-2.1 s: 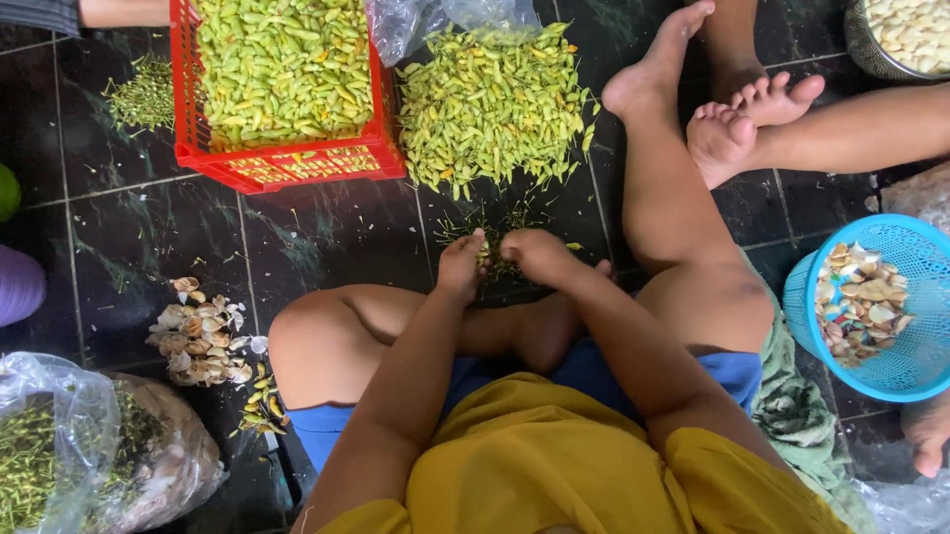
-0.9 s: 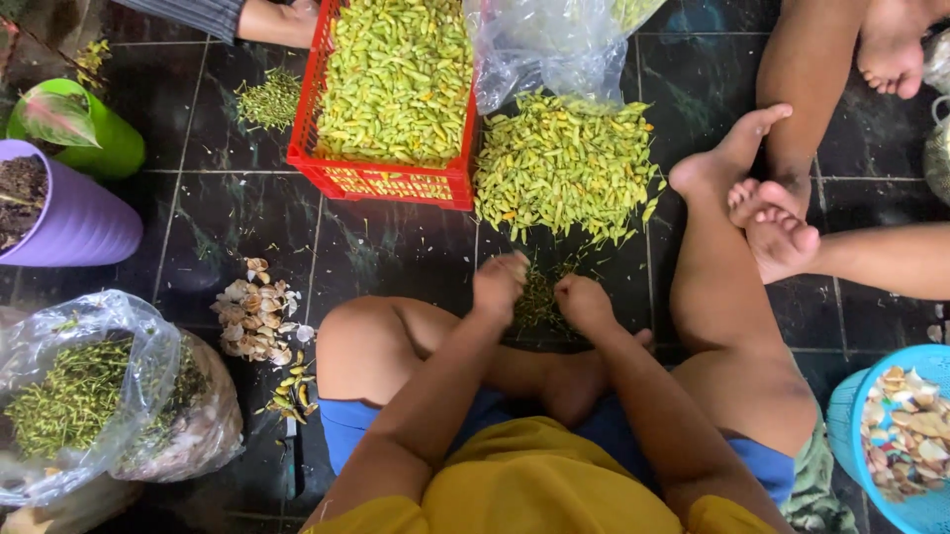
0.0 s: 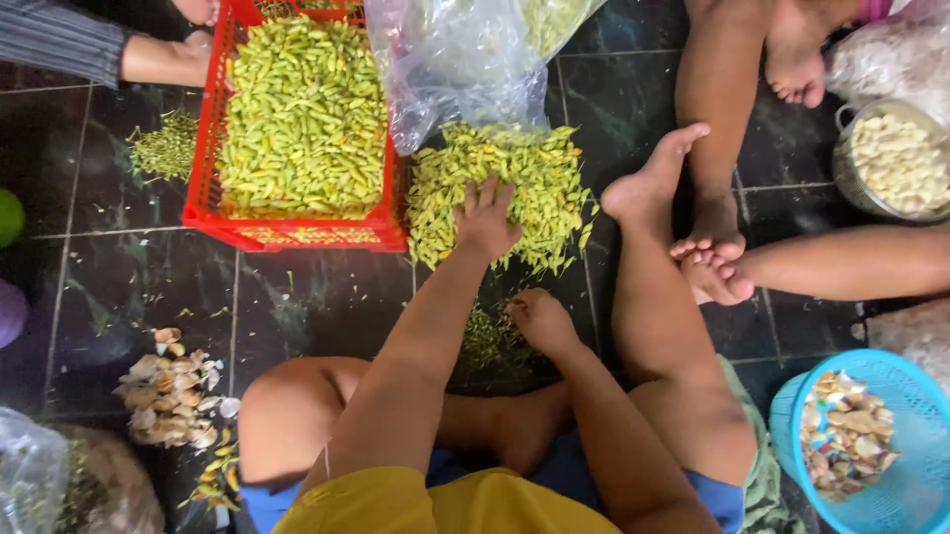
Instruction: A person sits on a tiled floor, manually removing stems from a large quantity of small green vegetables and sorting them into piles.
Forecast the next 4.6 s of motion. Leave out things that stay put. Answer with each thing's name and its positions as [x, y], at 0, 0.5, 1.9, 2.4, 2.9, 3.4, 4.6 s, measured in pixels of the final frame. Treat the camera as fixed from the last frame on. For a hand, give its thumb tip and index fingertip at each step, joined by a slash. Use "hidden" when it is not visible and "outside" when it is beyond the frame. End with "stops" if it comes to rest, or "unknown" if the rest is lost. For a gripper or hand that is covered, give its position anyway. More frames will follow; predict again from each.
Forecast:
handful of green chilies: hidden [478, 242] [494, 357] [492, 364] [486, 358] [489, 349] [485, 344]
left hand: [518, 229]/[511, 186] [489, 264]/[497, 251] [496, 338]/[502, 335] [500, 335]/[501, 344] [492, 328]/[497, 341] [481, 324]/[492, 335] [489, 328]/[492, 330]
right hand: [513, 305]/[514, 301] [521, 297]/[525, 292] [517, 324]/[518, 316] [505, 348]/[504, 335] [509, 333]/[504, 337] [501, 353]/[499, 344] [496, 339]/[509, 335]

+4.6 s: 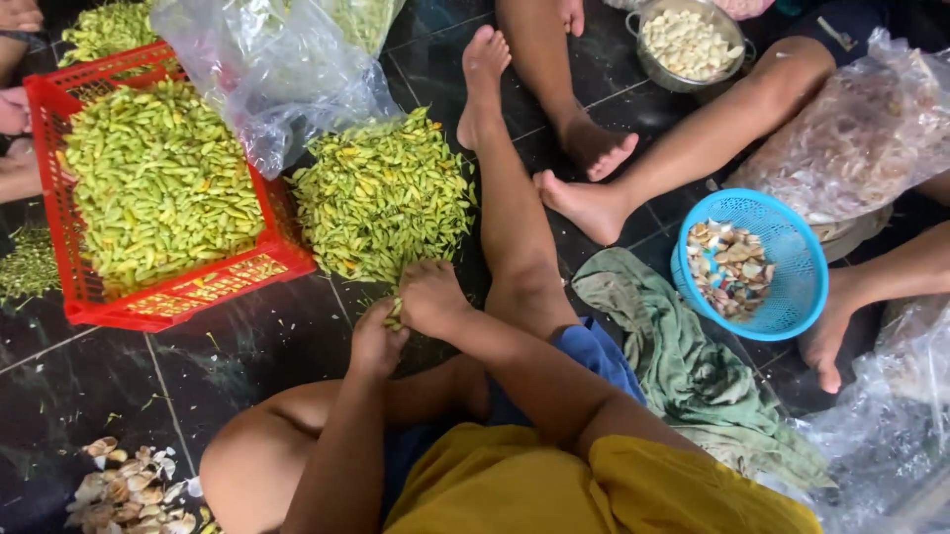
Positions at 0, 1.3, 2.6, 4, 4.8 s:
handful of green chilies: [395, 314] [371, 318] [376, 317] [361, 315] [374, 315]
left hand: [392, 298]/[397, 299] [359, 302]/[371, 291] [366, 293]/[369, 292] [353, 295]/[354, 298] [360, 303]/[362, 304]
right hand: [401, 304]/[413, 297] [382, 318]/[380, 317] [433, 290]/[432, 302] [425, 314]/[427, 306] [391, 293]/[388, 289]

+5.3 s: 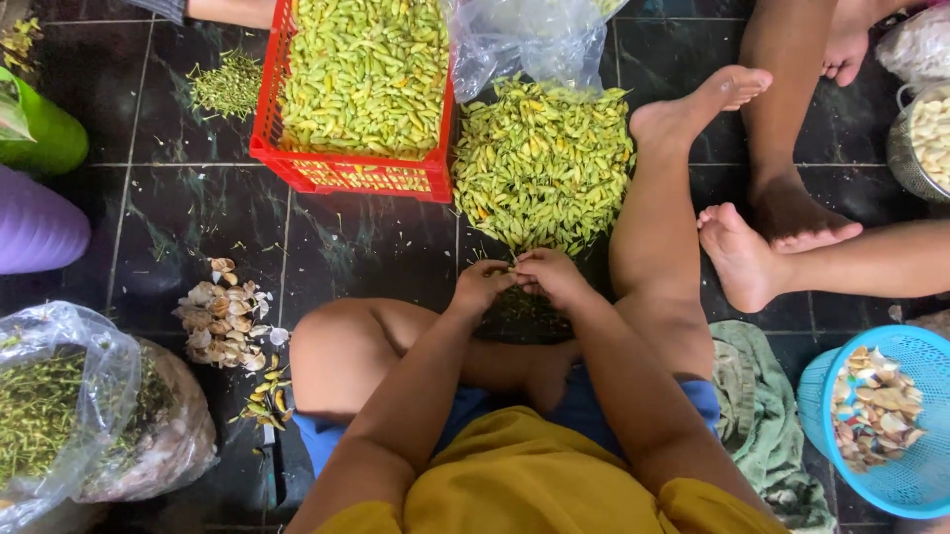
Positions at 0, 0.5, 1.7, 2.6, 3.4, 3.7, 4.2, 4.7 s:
handful of green chilies: [505, 273] [501, 292] hidden hidden hidden hidden hidden hidden
small green chili: hidden hidden hidden [508, 246] [473, 246] [336, 218] hidden hidden
yellow-green chili: hidden hidden hidden hidden [514, 259] [513, 253] [499, 253] [468, 276]
left hand: [512, 276]/[504, 268] [512, 272]/[512, 272] [465, 141]/[437, 121] [512, 245]/[504, 243] [470, 248]/[466, 246] [334, 227]/[326, 223] [344, 280]/[332, 267] [472, 283]/[468, 278]
right hand: [512, 266]/[517, 264] [513, 262]/[513, 260] [579, 206]/[585, 204] [518, 243]/[517, 240] [527, 244]/[525, 244] [521, 235]/[522, 237] [507, 237]/[509, 240] [471, 268]/[474, 259]

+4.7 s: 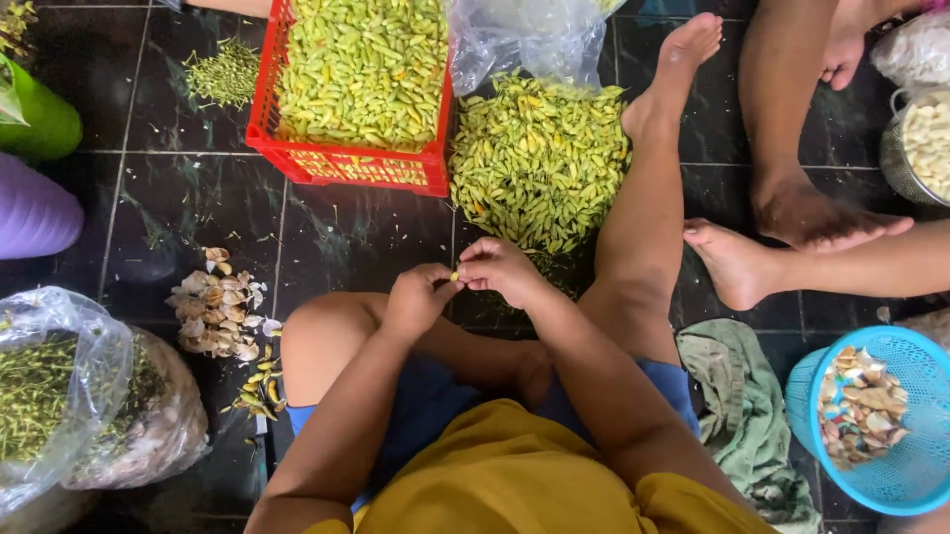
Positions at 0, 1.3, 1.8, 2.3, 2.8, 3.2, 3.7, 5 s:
left hand: [459, 284]/[454, 278] [492, 269]/[496, 268] [479, 264]/[484, 259] [482, 260]/[486, 259] [490, 254]/[489, 255] [322, 255]/[321, 245] [319, 279]/[310, 270] [475, 241]/[475, 236]
right hand: [458, 268]/[461, 259] [553, 229]/[550, 228] [569, 224]/[567, 218] [550, 223]/[550, 222] [504, 265]/[500, 264] [520, 283]/[521, 288] [549, 219]/[545, 232] [544, 239]/[547, 243]

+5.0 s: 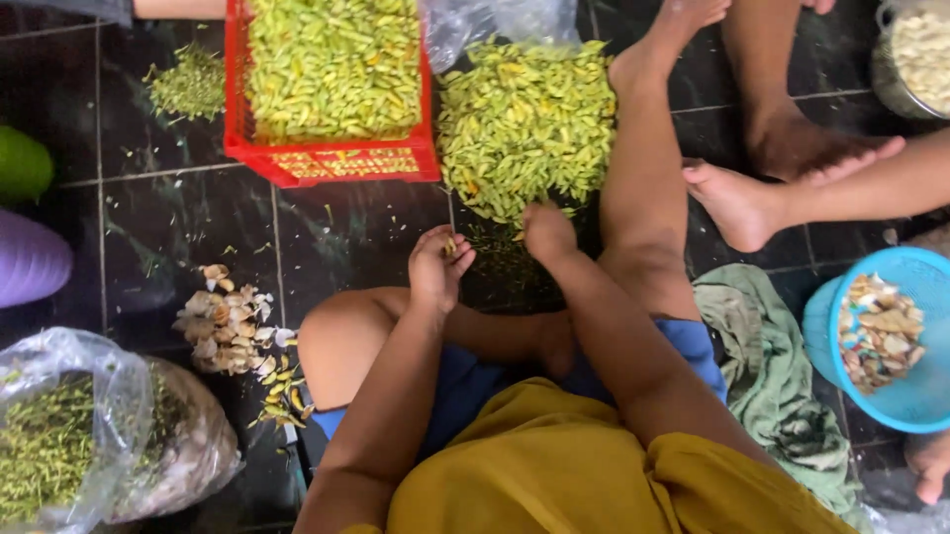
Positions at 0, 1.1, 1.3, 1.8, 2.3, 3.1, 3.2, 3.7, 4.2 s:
handful of green chilies: [450, 248] [475, 241] [463, 233] hidden hidden hidden hidden hidden hidden
left hand: [448, 233]/[449, 228] [475, 239]/[473, 237] [469, 230]/[467, 232] [372, 116]/[307, 98] [489, 248]/[484, 254] [469, 256]/[476, 251] [472, 252]/[479, 253] [504, 261]/[497, 258] [474, 250]/[479, 246]
right hand: [523, 220]/[527, 223] [479, 250]/[481, 248] [495, 252]/[495, 262] [526, 242]/[525, 239] [499, 256]/[504, 251] [549, 232]/[550, 229] [552, 229]/[552, 227] [496, 251]/[504, 252] [517, 239]/[515, 245]

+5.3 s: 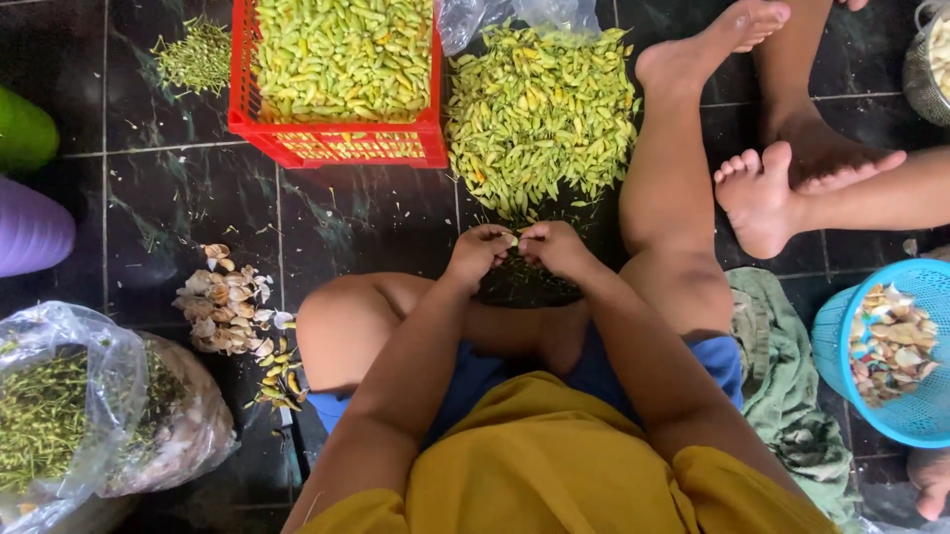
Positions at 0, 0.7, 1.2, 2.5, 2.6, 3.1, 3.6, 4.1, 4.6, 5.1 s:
handful of green chilies: [509, 240] [487, 251] hidden hidden [496, 246] [497, 248] [498, 250] hidden hidden hidden
left hand: [512, 239]/[508, 237] [498, 222]/[496, 237] [515, 236]/[510, 242] [503, 230]/[502, 232] [496, 229]/[500, 231] [510, 230]/[506, 238] [505, 234]/[506, 239] [524, 257]/[515, 252] [512, 247]/[510, 258] [415, 61]/[347, 49]
right hand: [521, 246]/[522, 244] [593, 210]/[594, 208] [519, 248]/[519, 243] [544, 231]/[554, 235] [543, 226]/[553, 225] [522, 237]/[524, 233] [541, 233]/[542, 235] [523, 244]/[525, 245] [542, 223]/[544, 225] [525, 228]/[532, 227]

